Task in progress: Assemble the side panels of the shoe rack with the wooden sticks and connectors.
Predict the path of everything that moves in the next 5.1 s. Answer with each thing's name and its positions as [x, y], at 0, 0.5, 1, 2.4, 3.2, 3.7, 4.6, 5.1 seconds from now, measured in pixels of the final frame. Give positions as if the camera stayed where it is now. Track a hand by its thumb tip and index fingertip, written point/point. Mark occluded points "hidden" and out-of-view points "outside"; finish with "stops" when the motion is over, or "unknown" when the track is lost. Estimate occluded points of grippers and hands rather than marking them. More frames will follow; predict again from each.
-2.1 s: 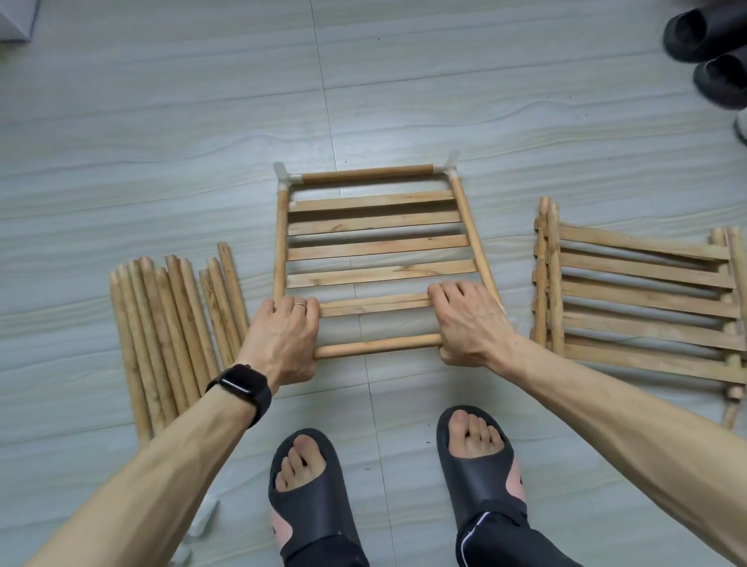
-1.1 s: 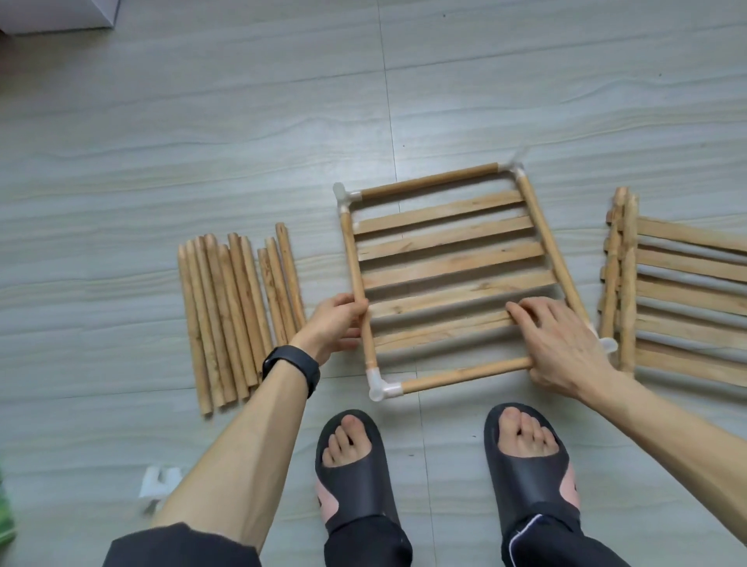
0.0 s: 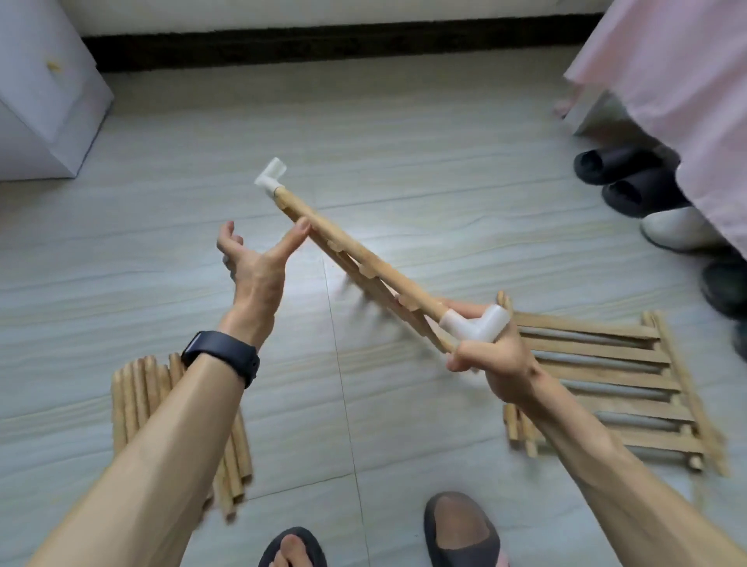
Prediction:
slatted wooden panel with corner connectors: [379, 281] [413, 316] [405, 324] [388, 322] [376, 322] [371, 368] [369, 375] [378, 365]
left hand: [305, 220]/[236, 225] [296, 207]/[299, 232] [267, 238]/[270, 249] [229, 283]/[236, 279] [257, 300]/[263, 296] [284, 437]/[281, 423] [285, 416]/[278, 410] [293, 394]/[283, 383]
right hand: [452, 366]/[405, 316] [532, 285]/[541, 322] [529, 277]/[529, 299] [497, 268]/[513, 295] [507, 267]/[501, 304] [468, 408]/[462, 406] [460, 374]/[463, 372] [466, 384]/[475, 373]

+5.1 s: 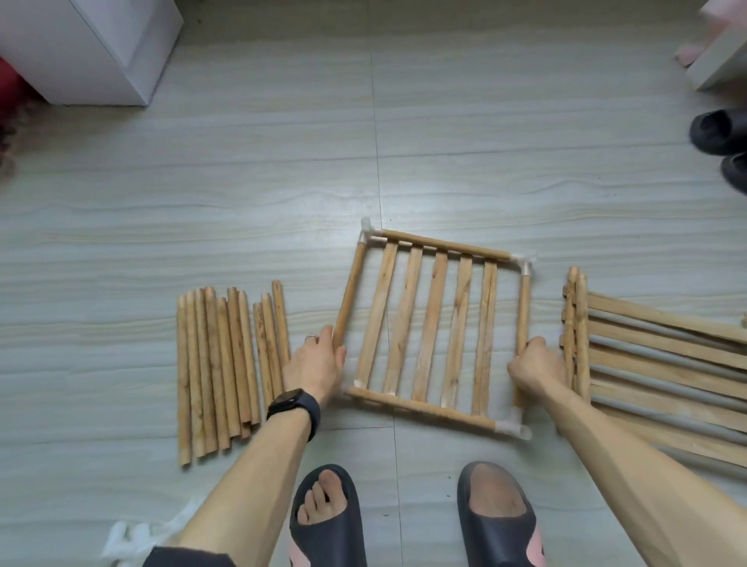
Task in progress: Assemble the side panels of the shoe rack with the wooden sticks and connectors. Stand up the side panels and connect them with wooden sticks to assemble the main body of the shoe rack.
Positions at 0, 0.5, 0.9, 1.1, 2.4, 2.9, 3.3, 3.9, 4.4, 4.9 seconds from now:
slatted wooden panel with corner connectors: [432, 327] [419, 318] [422, 345] [420, 356] stops
round wooden stick: [281, 324] [281, 324] [281, 324] [281, 324] [338, 330] [368, 233] [330, 241] [310, 243] [313, 238] [309, 218]
round wooden stick: [272, 343] [272, 343] [272, 343] [272, 343] [272, 343] [272, 343] [272, 343] [272, 343] [272, 343] [254, 316]
left hand: [340, 343]/[331, 331] [365, 391]/[338, 347] [322, 365]/[306, 347] [291, 376]/[256, 366] [326, 348]/[315, 347] [355, 352]/[332, 317] [354, 356]/[331, 322] [356, 356]/[334, 323] [354, 357]/[335, 320] [285, 336]/[288, 318]
right hand: [519, 361]/[530, 351] [446, 389]/[458, 379] [436, 433]/[454, 438] [420, 407]/[423, 380] [345, 328]/[361, 326] [388, 203]/[393, 225] [345, 220]/[356, 231] [307, 219]/[328, 223] [310, 211]/[332, 209] [313, 199]/[328, 205]

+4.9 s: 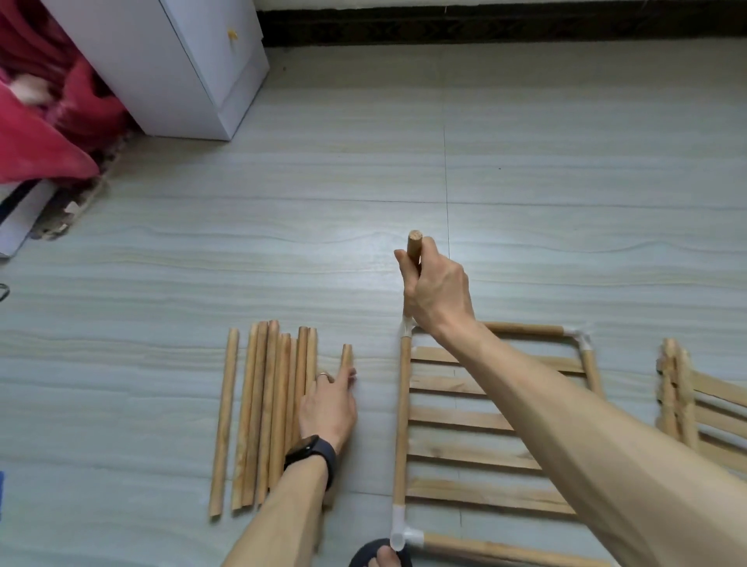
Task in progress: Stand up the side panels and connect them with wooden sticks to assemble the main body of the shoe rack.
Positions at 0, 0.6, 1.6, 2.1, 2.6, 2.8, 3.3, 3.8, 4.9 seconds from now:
slatted wooden panel with corner connectors: [496, 424] [496, 424] [498, 417] [504, 404] [489, 367] [489, 376] [507, 409] stops
round wooden stick: [412, 275] [421, 275] [421, 275] [421, 275] [500, 206] [542, 216] [659, 280] stops
round wooden stick: [343, 374] [490, 506] outside [380, 486] [343, 332] [345, 299] [410, 257] stops
round wooden stick: [362, 411] [362, 411] [362, 411] [362, 411] [362, 411] [362, 411] [362, 411] [339, 483] hidden
left hand: [346, 383]/[350, 363] [451, 421]/[428, 395] [376, 508]/[387, 505] [387, 478]/[391, 480] [431, 427]/[407, 429] [427, 438]/[395, 413] [346, 416]/[330, 399] [298, 471]/[306, 468] [407, 467]/[401, 431]
right hand: [404, 249]/[416, 256] [451, 388]/[461, 399] outside/[372, 540] [426, 506]/[416, 474] [477, 508]/[485, 495] [465, 532]/[463, 491] [510, 500]/[502, 456] [549, 503]/[524, 475] [581, 475]/[582, 517]

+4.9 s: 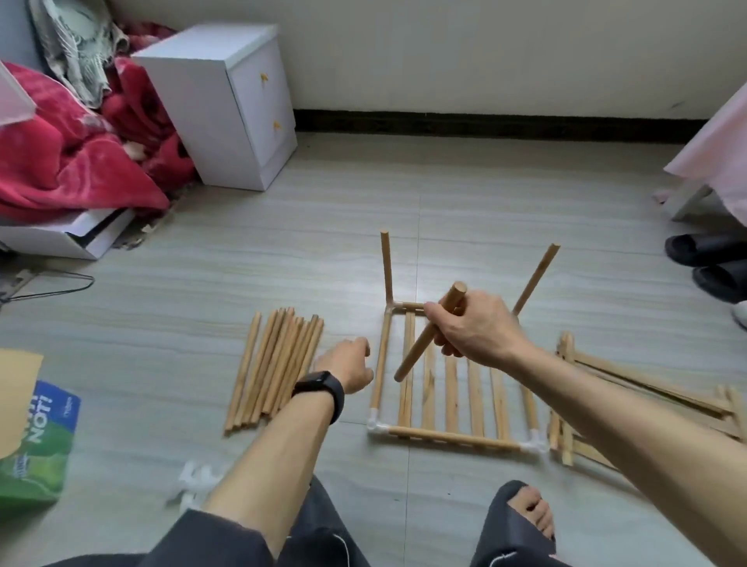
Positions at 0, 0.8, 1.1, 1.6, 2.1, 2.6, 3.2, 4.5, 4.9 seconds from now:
round wooden stick: [430, 332] [374, 397] [368, 397] [369, 400] [358, 391] stops
round wooden stick: [309, 353] [309, 353] [309, 353] [309, 353] [309, 353] [333, 332] [536, 332] [539, 479] [589, 451]
left hand: [368, 364]/[367, 350] [377, 429]/[374, 426] [379, 430]/[375, 425] [377, 422]/[367, 428] [303, 400]/[308, 388] [328, 363]/[327, 359] [482, 357]/[495, 349] [449, 447]/[478, 432] [445, 447]/[477, 431]
right hand: [428, 303]/[432, 327] [378, 395]/[382, 405] [364, 389]/[376, 407] [357, 397]/[370, 412] [399, 450]/[408, 413] [408, 474]/[405, 422] [540, 300]/[524, 326] [541, 452]/[544, 461] [588, 436]/[582, 455]

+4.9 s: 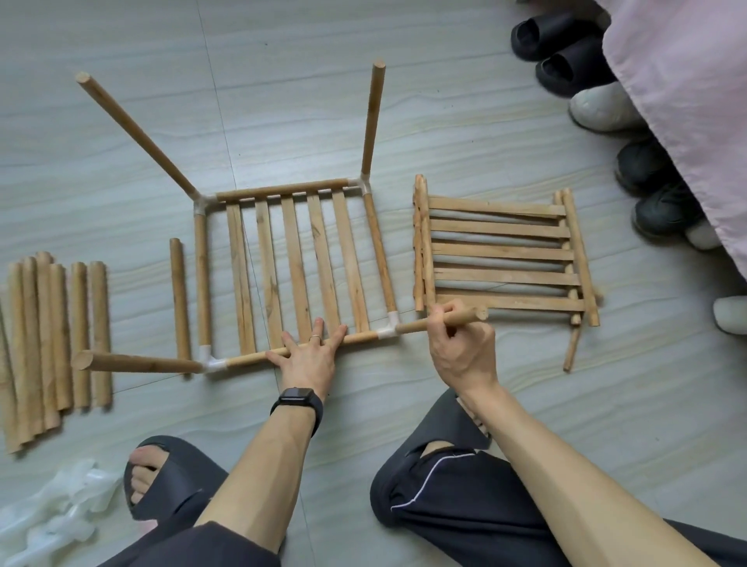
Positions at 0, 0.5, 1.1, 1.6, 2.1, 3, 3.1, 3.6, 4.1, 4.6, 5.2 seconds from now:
round wooden stick: [138, 364] [138, 364] [138, 364] [153, 370] [163, 361] [227, 349] stops
round wooden stick: [441, 320] [427, 311] [420, 324] [390, 344] [381, 333] [382, 376] stops
round wooden stick: [181, 306] [181, 306] [181, 306] [181, 306] [181, 306] [234, 293] [235, 294] [171, 323] [164, 336] stops
left hand: [311, 353]/[344, 321] [313, 352]/[345, 321] [148, 211]/[146, 213] [165, 287]/[168, 312] [148, 287]/[156, 295] [165, 385]/[179, 349] [173, 369]/[180, 357] [109, 401]/[111, 400] [43, 501]/[57, 481] outside outside
right hand: [438, 305]/[436, 325] [420, 301]/[412, 328] [397, 290]/[430, 290] [371, 284]/[393, 308] [406, 261]/[406, 274] [265, 362]/[232, 337] [262, 365]/[234, 338] [261, 373]/[239, 338] [267, 373]/[245, 338] [271, 386]/[272, 371] outside

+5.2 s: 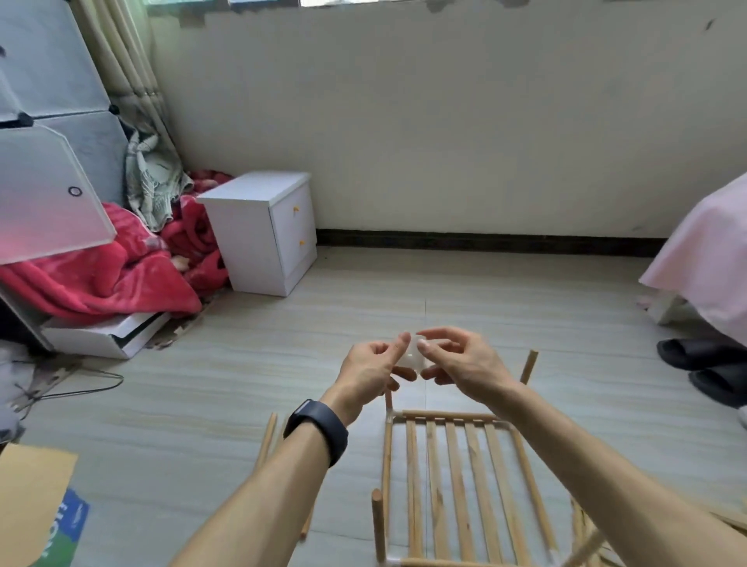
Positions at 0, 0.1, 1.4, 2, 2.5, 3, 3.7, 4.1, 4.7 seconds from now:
white plastic connector: [413, 354] [415, 372] [403, 389] [394, 379] [361, 355] [370, 338] [369, 354] stops
left hand: [410, 329]/[412, 357] [410, 346]/[410, 374] [401, 389]/[398, 368] [389, 376]/[386, 371] [364, 356]/[360, 339] [360, 329]/[358, 329] [362, 350]/[369, 356] [362, 346]/[370, 356] [369, 363]/[369, 368]
right hand: [418, 343]/[415, 336] [418, 357]/[418, 355] [410, 373]/[407, 389] [399, 382]/[393, 374] [387, 376]/[388, 362] [379, 332]/[380, 336] [371, 355]/[375, 364] [367, 355]/[369, 371] [379, 351]/[380, 355]

